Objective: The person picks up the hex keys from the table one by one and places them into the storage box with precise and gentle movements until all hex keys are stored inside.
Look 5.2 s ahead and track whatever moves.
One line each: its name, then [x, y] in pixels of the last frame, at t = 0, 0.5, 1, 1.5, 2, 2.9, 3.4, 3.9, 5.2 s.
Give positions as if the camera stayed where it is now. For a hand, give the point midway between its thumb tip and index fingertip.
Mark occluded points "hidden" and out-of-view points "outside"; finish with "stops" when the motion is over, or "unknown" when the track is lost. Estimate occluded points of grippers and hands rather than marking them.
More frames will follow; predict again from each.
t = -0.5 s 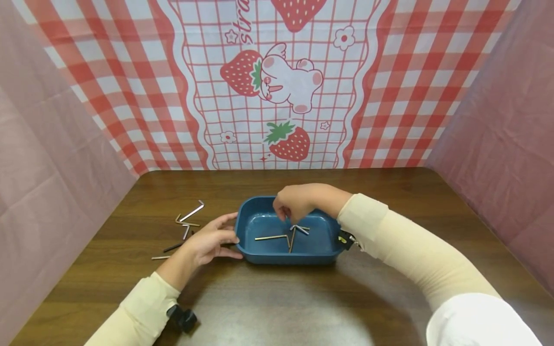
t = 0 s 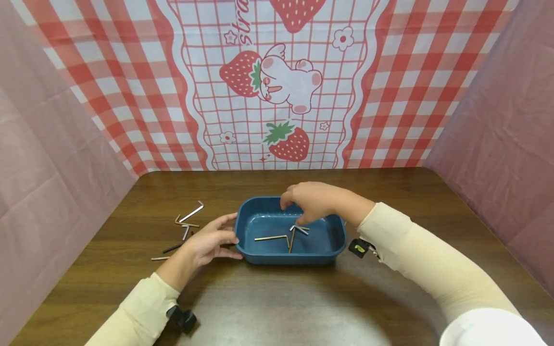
gold hex key: hidden hidden [382, 245] [382, 245] [382, 245] [382, 245] [375, 243] [365, 235] [362, 221]
right hand: [294, 216] [308, 217] [339, 214] [366, 217] [377, 229] [377, 239] [376, 236] [373, 229] [370, 219]

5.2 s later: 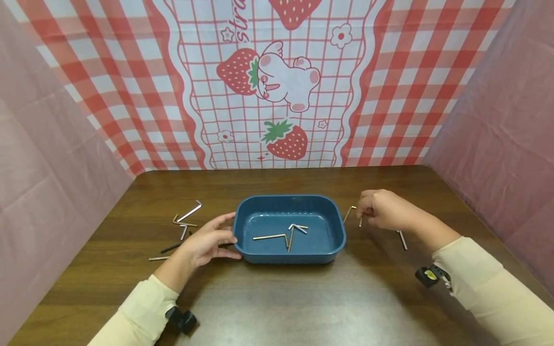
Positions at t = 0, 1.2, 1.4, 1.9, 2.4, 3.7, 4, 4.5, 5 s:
gold hex key: [361, 220] [324, 215] [317, 213] [294, 216] [279, 219] [286, 221] stops
right hand: [368, 217] [329, 209] [322, 208] [301, 208] [285, 213] [291, 211] [297, 216] [312, 215] [340, 202]

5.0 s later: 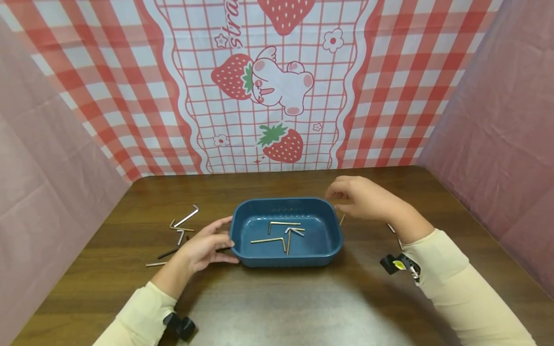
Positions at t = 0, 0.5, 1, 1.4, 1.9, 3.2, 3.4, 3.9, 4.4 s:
gold hex key: [343, 218] [343, 218] [343, 218] [344, 215] [342, 218] [341, 210] [346, 207] [345, 201] [332, 196]
right hand: [335, 203] [347, 204] [348, 210] [347, 217] [347, 217] [350, 208] [352, 207] [353, 201] [340, 196]

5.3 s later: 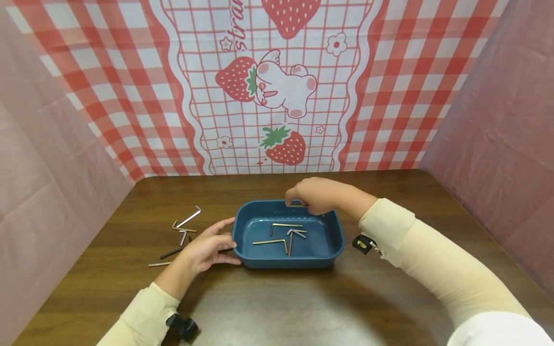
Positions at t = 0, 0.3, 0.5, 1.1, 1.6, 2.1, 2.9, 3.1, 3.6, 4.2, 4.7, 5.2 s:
gold hex key: [297, 206] [286, 208] [279, 211] [274, 234] [280, 243] stops
right hand: [303, 205] [292, 208] [286, 211] [284, 227] [283, 227] [285, 227] [297, 220] [301, 221] [328, 218] [362, 214] [378, 218] [385, 221]

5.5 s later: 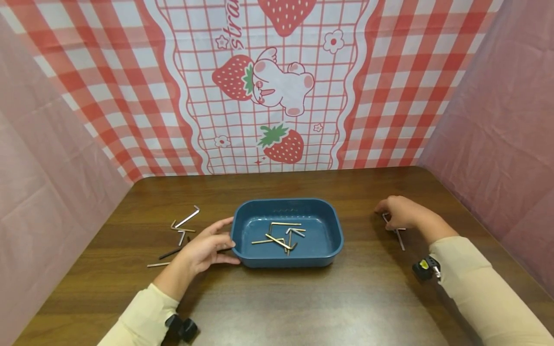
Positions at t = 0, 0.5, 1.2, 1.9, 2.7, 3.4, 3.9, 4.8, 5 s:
silver hex key: [387, 221] [381, 220] [372, 218] [367, 208] [334, 201] [301, 204] hidden hidden [287, 238]
right hand: [385, 219] [381, 217] [378, 219] [371, 210] [341, 203] [309, 207] [293, 217] [287, 221] [286, 219]

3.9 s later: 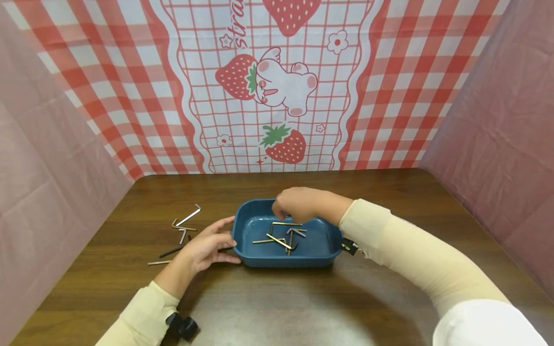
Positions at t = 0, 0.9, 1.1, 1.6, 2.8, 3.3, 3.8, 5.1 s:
right hand: [294, 218] [288, 222] [287, 219] [294, 218] [320, 210] [343, 207] [371, 214] [402, 239]

